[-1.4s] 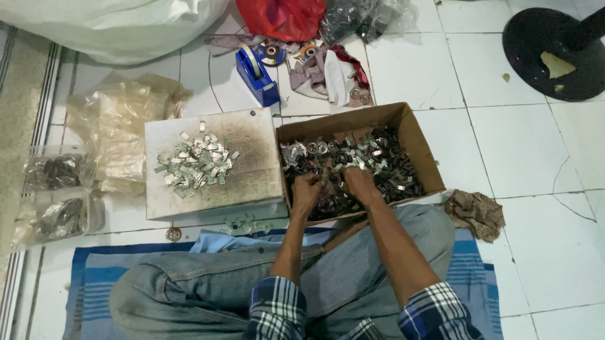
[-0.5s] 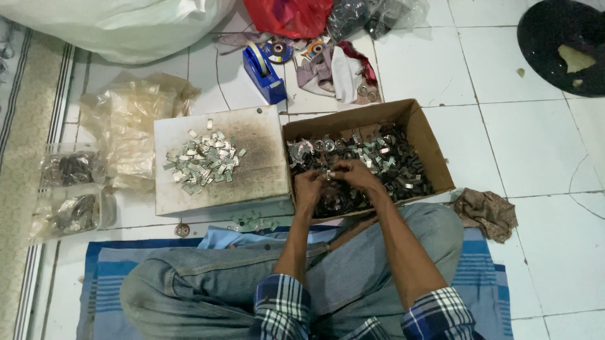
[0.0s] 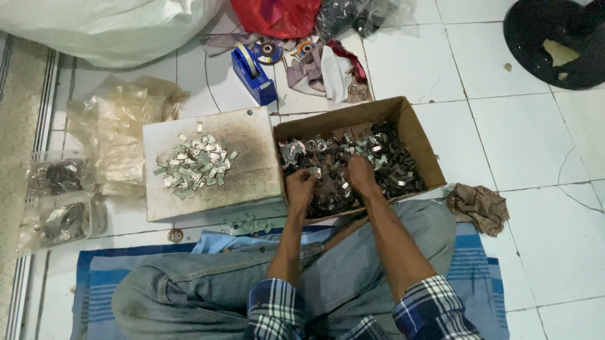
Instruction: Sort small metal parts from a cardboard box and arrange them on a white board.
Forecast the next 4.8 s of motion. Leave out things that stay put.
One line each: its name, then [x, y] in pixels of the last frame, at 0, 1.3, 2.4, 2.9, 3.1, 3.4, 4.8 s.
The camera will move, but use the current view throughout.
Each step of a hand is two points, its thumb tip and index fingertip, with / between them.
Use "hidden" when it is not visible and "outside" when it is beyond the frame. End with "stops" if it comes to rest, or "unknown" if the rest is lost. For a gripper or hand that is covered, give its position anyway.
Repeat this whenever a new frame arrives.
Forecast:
right hand: [342, 168]/[344, 161] [346, 176]/[346, 168] [327, 167]/[327, 161] [324, 175]/[323, 166] [324, 173]/[323, 166] [328, 172]/[328, 165] [338, 169]/[338, 162]

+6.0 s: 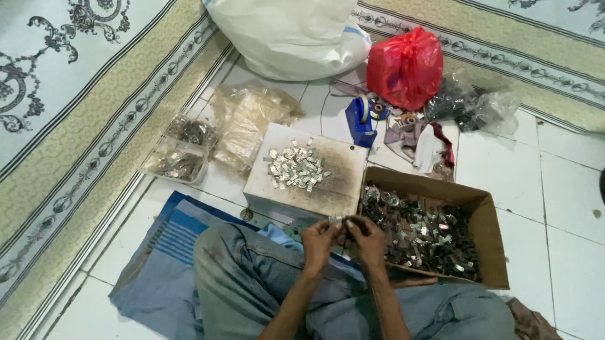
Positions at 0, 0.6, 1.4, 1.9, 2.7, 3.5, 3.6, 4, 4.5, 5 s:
small silver metal clip: [335, 221] [295, 155] hidden hidden hidden hidden hidden hidden hidden hidden
left hand: [341, 224]/[339, 223] [304, 158]/[293, 148] [399, 198]/[401, 195] [386, 221]/[381, 224] [385, 222]/[380, 221] [398, 230]/[398, 224] [399, 230]/[398, 228] [394, 218]/[391, 214] stops
right hand: [347, 221]/[350, 217] [318, 158]/[317, 147] [435, 212]/[436, 209] [423, 224]/[425, 221] [403, 224]/[405, 225] [401, 224]/[399, 221] [401, 223]/[399, 220] [406, 217]/[407, 214] [405, 224]/[405, 222] [401, 220]/[403, 214]

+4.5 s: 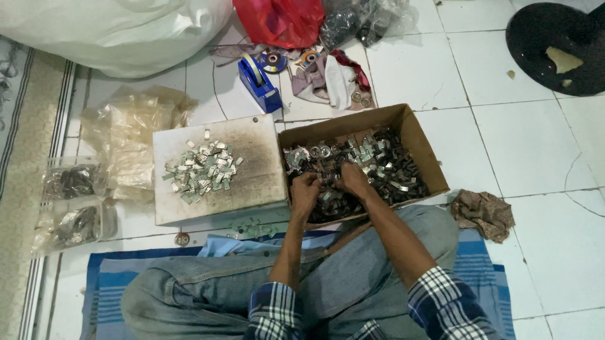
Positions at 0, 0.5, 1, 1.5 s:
right hand: [344, 174]/[344, 170] [325, 182]/[326, 174] [327, 173]/[323, 168] [328, 176]/[326, 168]

